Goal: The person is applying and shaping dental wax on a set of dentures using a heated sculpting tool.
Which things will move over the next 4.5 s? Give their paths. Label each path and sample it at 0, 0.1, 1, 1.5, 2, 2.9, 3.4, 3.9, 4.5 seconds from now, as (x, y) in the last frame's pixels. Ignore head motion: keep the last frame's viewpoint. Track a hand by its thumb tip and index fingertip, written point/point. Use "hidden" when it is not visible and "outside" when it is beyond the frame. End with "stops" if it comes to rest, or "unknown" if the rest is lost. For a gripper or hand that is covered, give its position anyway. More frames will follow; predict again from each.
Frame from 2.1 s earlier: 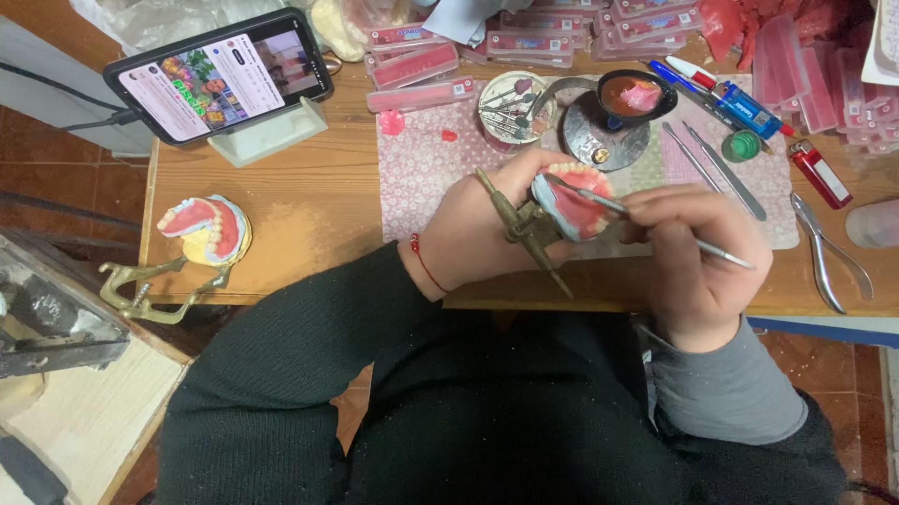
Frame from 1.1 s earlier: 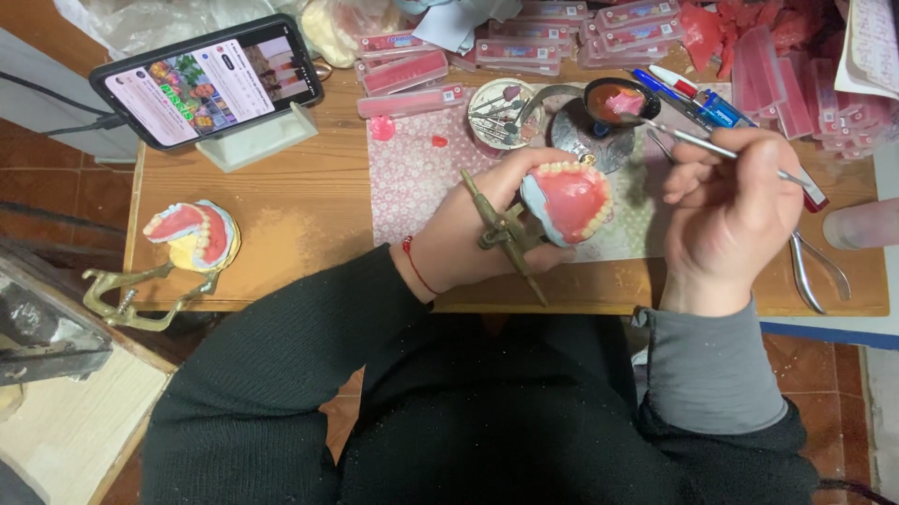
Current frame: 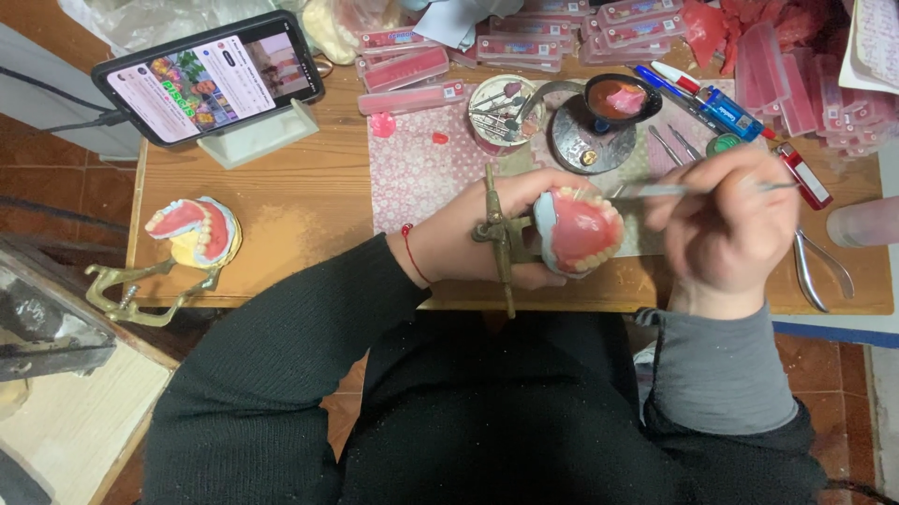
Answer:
upper wax denture on brass articulator: (562, 233) (557, 219) (549, 197) (548, 195) (548, 195) (558, 190) stops
metal wax sculpting tool: (691, 189) (724, 133) (648, 188) (630, 232) (628, 242) (720, 185) (731, 113) (722, 126) (720, 130)
left hand: (560, 287)/(591, 196) (565, 272)/(586, 177) (568, 243)/(568, 166) (569, 238)/(560, 159) (566, 237)/(552, 146) (572, 238)/(557, 143) (573, 239)/(566, 143) stops
right hand: (750, 176)/(704, 200) (773, 126)/(727, 142) (675, 185)/(647, 189) (633, 221)/(624, 218) (627, 232)/(618, 228) (738, 199)/(714, 197) (780, 164)/(739, 159) (766, 171)/(728, 164) (762, 172)/(729, 163)

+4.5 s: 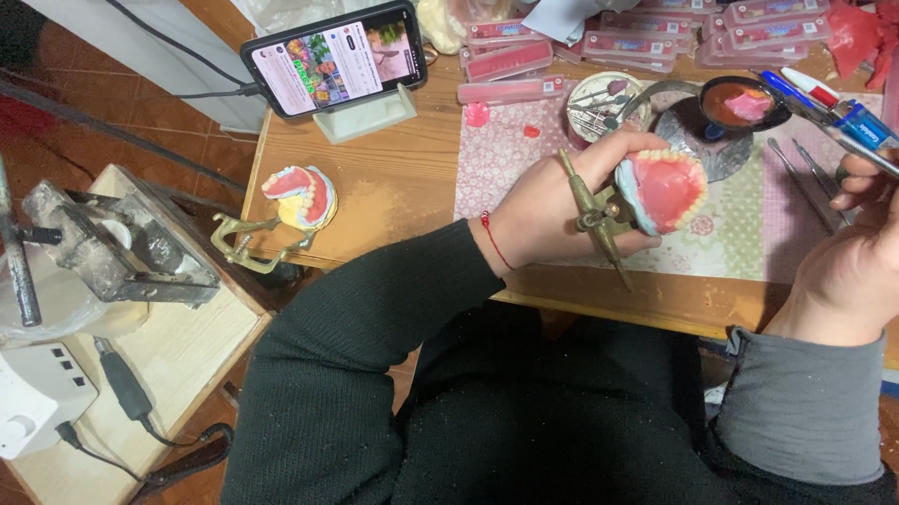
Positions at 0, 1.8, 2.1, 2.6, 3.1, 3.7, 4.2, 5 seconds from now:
upper wax denture on brass articulator: (648, 195) (653, 201) (652, 202) (660, 204) (665, 200) (636, 194) (639, 195) (636, 218)
metal wax sculpting tool: (853, 144) hidden hidden hidden (851, 130) (876, 176) (833, 164) (776, 242)
left hand: (650, 244)/(661, 143) (658, 250)/(668, 147) (655, 256)/(665, 150) (656, 257)/(667, 151) (661, 255)/(672, 149) (629, 240)/(655, 144) (622, 232)/(648, 148) (641, 258)/(661, 198)

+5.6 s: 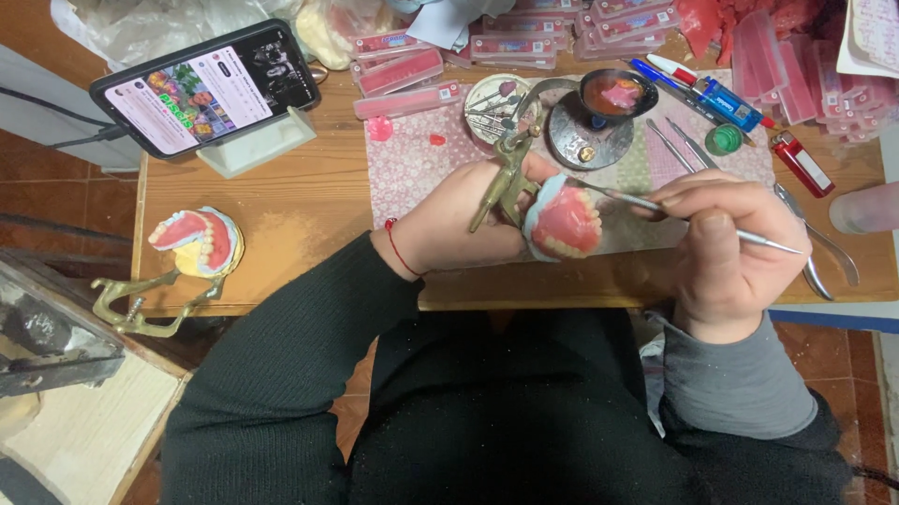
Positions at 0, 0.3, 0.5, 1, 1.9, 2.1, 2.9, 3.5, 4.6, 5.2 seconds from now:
upper wax denture on brass articulator: (551, 215) (552, 215) (549, 211) (531, 187) (540, 176) (541, 174) (534, 178) (535, 180) stops
metal wax sculpting tool: (685, 217) (680, 224) (740, 175) (716, 135) (720, 125) (700, 127) (659, 222) (653, 228) (652, 196) (635, 225)
left hand: (546, 243)/(571, 193) (532, 236)/(560, 191) (524, 236)/(561, 191) (510, 227)/(529, 161) (542, 226)/(525, 177) (543, 221)/(531, 182) (545, 218)/(527, 206) (540, 221)/(528, 203) (535, 224)/(529, 203) (534, 224)/(517, 212)
right hand: (707, 216)/(677, 210) (712, 221)/(680, 217) (785, 171)/(726, 170) (741, 135)/(721, 137) (756, 112)/(717, 124) (732, 110)/(695, 122) (698, 227)/(661, 219) (698, 237)/(660, 225) (706, 187)/(666, 195) (673, 237)/(641, 222)

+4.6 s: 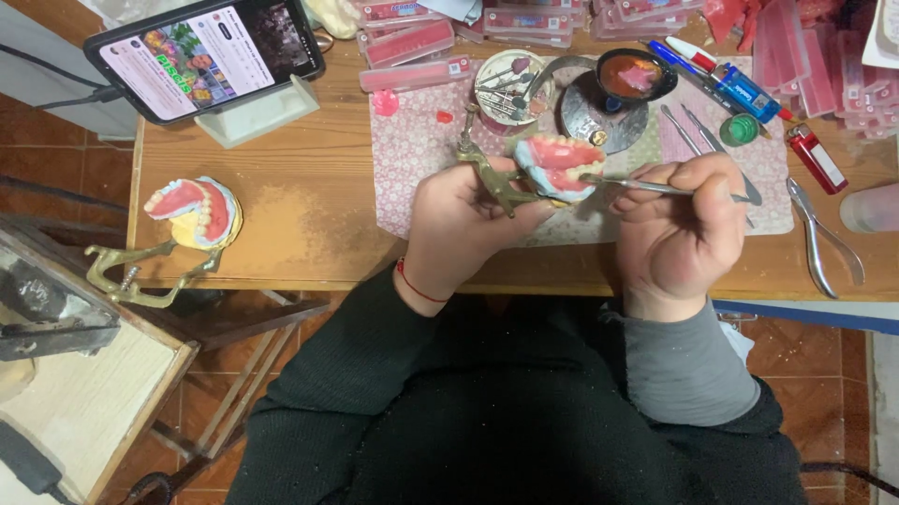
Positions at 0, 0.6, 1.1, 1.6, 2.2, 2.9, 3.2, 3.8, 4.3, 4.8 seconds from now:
metal wax sculpting tool: (666, 188) (649, 217) (726, 153) (706, 122) (708, 124) (709, 124) (711, 127) (710, 128) (710, 129) (652, 235)
left hand: (544, 211)/(540, 188) (543, 210)/(527, 196) (535, 204)/(527, 185) (532, 195)/(525, 175) (534, 199)/(533, 180) (536, 203)/(536, 183) stops
right hand: (724, 182)/(680, 188) (689, 231)/(654, 214) (777, 156)/(736, 150) (726, 107)/(699, 104) (737, 110)/(704, 107) (735, 112)/(704, 107) (735, 113)/(706, 107) (733, 114)/(703, 107) (737, 114)/(700, 110) (634, 210)/(665, 220)

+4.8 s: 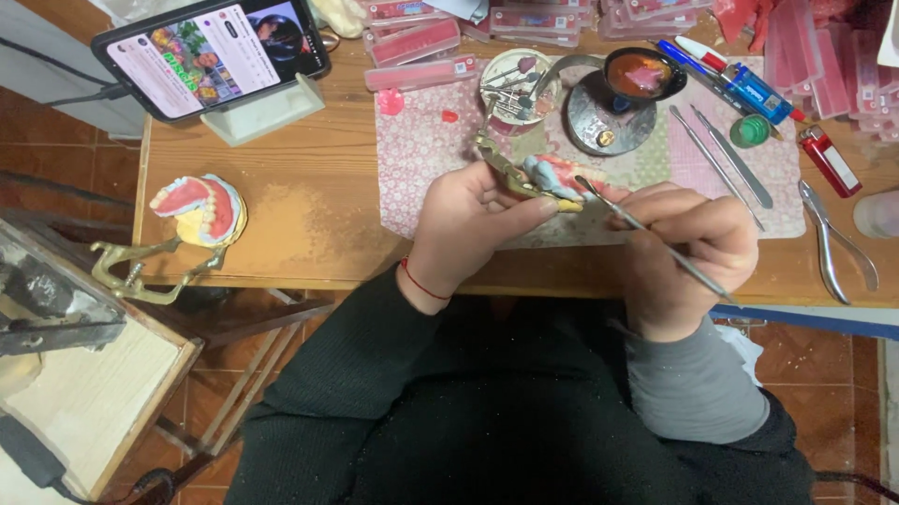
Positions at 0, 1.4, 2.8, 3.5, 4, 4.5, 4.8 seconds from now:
metal wax sculpting tool: (657, 241) (633, 242) (638, 240) (652, 239) (656, 239) (657, 242) (643, 246)
right hand: (640, 216)/(671, 226) (605, 214)/(640, 240) (610, 221)/(647, 234) (637, 210)/(661, 237) (644, 226)/(671, 235) (631, 231)/(667, 239) (610, 233)/(648, 247)

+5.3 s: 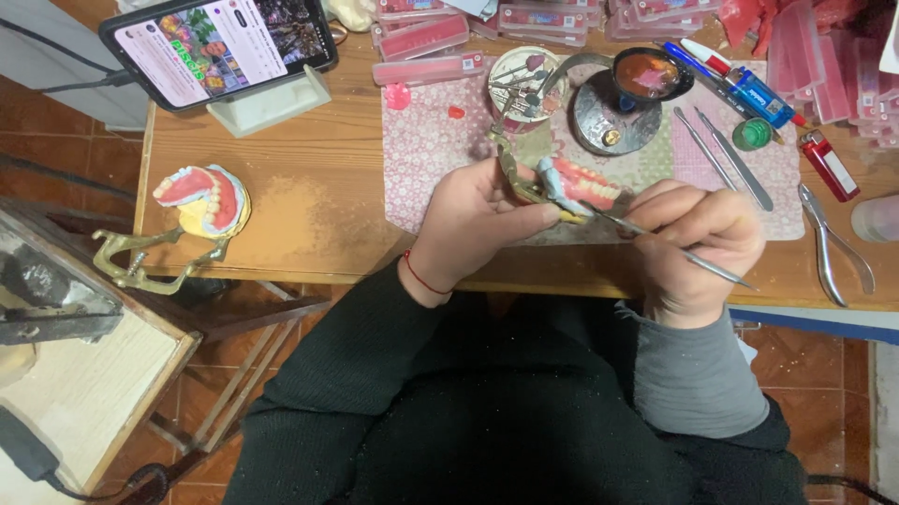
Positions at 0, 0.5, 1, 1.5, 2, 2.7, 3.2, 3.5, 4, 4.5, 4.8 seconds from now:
upper wax denture on brass articulator: (566, 187) (570, 182) (547, 165) (536, 165) (540, 159) stops
metal wax sculpting tool: (663, 244) (731, 168) (722, 157) (742, 120) (691, 205) (642, 243) (634, 226) (667, 200) (643, 230) (624, 261) (633, 261)
left hand: (549, 215)/(554, 183) (556, 224)/(551, 150) (552, 208)/(519, 144) (546, 210)/(507, 126) (550, 208)/(525, 150) (550, 197)/(534, 156) (550, 200)/(530, 164) (550, 205)/(532, 160) (550, 212)/(529, 156) (550, 205)/(515, 137) (551, 206)/(516, 131)
right hand: (644, 234)/(679, 240) (701, 156)/(708, 149) (730, 145)/(703, 139) (764, 103)/(731, 109) (735, 212)/(694, 202) (646, 252)/(637, 225) (649, 241)/(632, 219) (703, 201)/(673, 195) (665, 242)/(641, 219) (615, 264)/(618, 235) (631, 262)/(626, 233)

